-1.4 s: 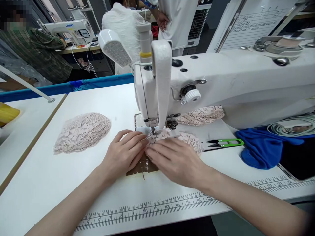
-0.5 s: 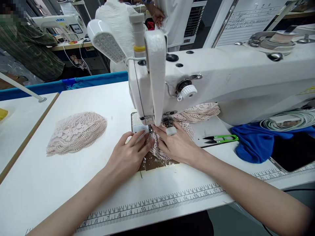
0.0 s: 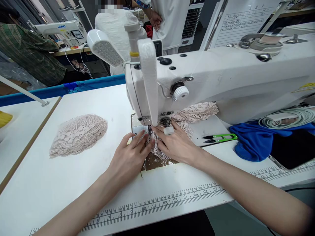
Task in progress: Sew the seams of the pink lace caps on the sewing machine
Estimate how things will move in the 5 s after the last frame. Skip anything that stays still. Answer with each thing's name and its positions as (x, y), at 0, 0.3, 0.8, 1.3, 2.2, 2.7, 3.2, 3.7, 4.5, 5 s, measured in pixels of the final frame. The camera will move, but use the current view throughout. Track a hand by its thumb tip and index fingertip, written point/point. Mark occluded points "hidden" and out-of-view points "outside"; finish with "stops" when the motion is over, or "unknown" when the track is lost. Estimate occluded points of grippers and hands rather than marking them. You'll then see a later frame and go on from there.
pink lace cap: (163, 139) (163, 138) (165, 133) (165, 133) (163, 132) (164, 131) (163, 131) (162, 131) (161, 128) (158, 127)
left hand: (142, 149)/(154, 140) (142, 149)/(154, 140) (146, 150)/(154, 142) (147, 153)/(154, 145) (146, 148)/(153, 140) (146, 147)/(152, 139) (146, 148)/(151, 141) (145, 147)/(151, 139) (144, 142)/(150, 133) (143, 142)/(148, 132)
right hand: (157, 139)/(156, 138) (157, 138)/(156, 136) (161, 144)/(155, 144) (161, 146)/(155, 148) (161, 141)/(154, 142) (161, 139)/(155, 140) (157, 147)/(153, 145) (157, 145)/(153, 144) (156, 140)/(153, 137) (160, 135)/(156, 133)

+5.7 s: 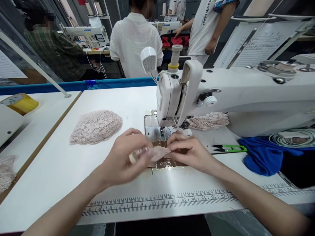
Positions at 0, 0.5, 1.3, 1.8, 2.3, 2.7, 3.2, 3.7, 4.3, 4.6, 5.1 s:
pink lace cap: (157, 154) (141, 197) (96, 147) (91, 158) (89, 122) (101, 124) (97, 126) stops
pink lace cap: (209, 121) (209, 121) (209, 121) (209, 121) (209, 121) (209, 121) (209, 121) (191, 120) (180, 149) (165, 167) (170, 170)
left hand: (150, 152)/(151, 162) (140, 183)/(140, 181) (86, 148)/(88, 135) (78, 148)/(84, 145) (78, 104)/(77, 113) (89, 113)/(90, 114) (89, 131)/(83, 114) (156, 154)/(170, 144) (158, 151)/(158, 152) (156, 155)/(154, 156) (160, 151)/(155, 148)
right hand: (167, 154)/(164, 155) (154, 178)/(145, 182) (100, 145)/(83, 128) (92, 160)/(74, 137) (102, 123)/(94, 105) (114, 120)/(110, 109) (149, 155)/(135, 149) (208, 122)/(204, 111) (171, 164)/(164, 164) (162, 174)/(150, 167) (162, 149)/(162, 151)

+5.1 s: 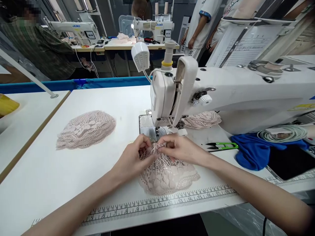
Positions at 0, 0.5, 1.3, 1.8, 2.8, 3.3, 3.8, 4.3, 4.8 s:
pink lace cap: (166, 170) (162, 171) (161, 174) (161, 176) (158, 211) (170, 167) (167, 164) (166, 163) (165, 161)
left hand: (155, 152)/(150, 149) (150, 152)/(152, 154) (150, 154)/(152, 157) (150, 157)/(156, 154) (164, 184)/(167, 195) (155, 149)/(160, 143) (159, 148)/(164, 141) (158, 146)/(162, 138) (159, 146)/(162, 138)
right hand: (158, 149)/(157, 151) (164, 153)/(161, 152) (165, 156)/(161, 159) (166, 157)/(161, 160) (171, 186)/(173, 188) (160, 140)/(158, 141) (167, 142)/(165, 140) stops

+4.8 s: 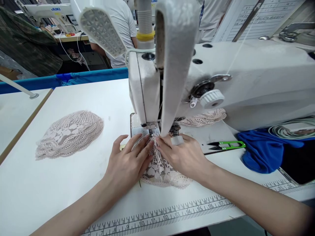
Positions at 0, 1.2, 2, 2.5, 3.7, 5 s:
pink lace cap: (161, 164) (156, 155) (156, 141) (155, 148) (154, 143) (153, 145)
left hand: (151, 152)/(155, 142) (149, 178)/(147, 171) (149, 145)/(143, 153) (151, 159)/(149, 162) (146, 152)/(156, 144) (147, 160)/(155, 151)
right hand: (162, 145)/(161, 142) (167, 183)/(167, 174) (168, 139)/(163, 141) (170, 153)/(165, 159) (168, 146)/(162, 150) (162, 150)/(159, 154)

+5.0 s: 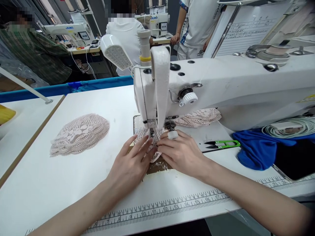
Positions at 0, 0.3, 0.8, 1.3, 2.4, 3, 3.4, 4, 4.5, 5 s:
pink lace cap: (154, 143) (153, 141) (151, 136) (152, 135) (151, 131) (150, 129) (150, 126) (149, 127) (139, 137) (152, 155)
left hand: (149, 156)/(156, 148) (148, 156)/(156, 149) (146, 146)/(156, 140) (151, 155)/(157, 147) (150, 152)/(153, 144) (149, 149)/(153, 141) (150, 147)/(153, 139) (149, 145)/(152, 136) (147, 148)/(144, 150) (147, 148)/(155, 141)
right hand: (162, 147)/(159, 151) (162, 146)/(158, 149) (163, 140)/(158, 144) (163, 143)/(158, 145) (162, 144)/(157, 142) (161, 143)/(157, 140) (160, 141)/(157, 139) (160, 141)/(157, 138) (162, 145)/(152, 142) (165, 147)/(155, 146)

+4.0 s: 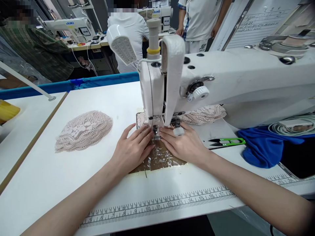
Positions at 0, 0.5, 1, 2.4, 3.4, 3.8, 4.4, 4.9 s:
pink lace cap: (153, 125) (143, 134) (156, 152) (158, 151) (159, 147) (158, 145) (157, 142) (158, 141)
left hand: (152, 142)/(156, 133) (151, 145)/(148, 147) (151, 145)/(158, 138) (156, 150)/(158, 136) (151, 154)/(158, 142) (151, 151)/(158, 140) (150, 147)/(156, 136) (151, 148)/(160, 140)
right hand: (163, 138)/(161, 136) (166, 142)/(156, 139) (169, 144)/(159, 144) (165, 139)/(160, 133) (169, 145)/(162, 148) (169, 144)/(161, 147) (169, 142)/(159, 143) (167, 144)/(158, 143)

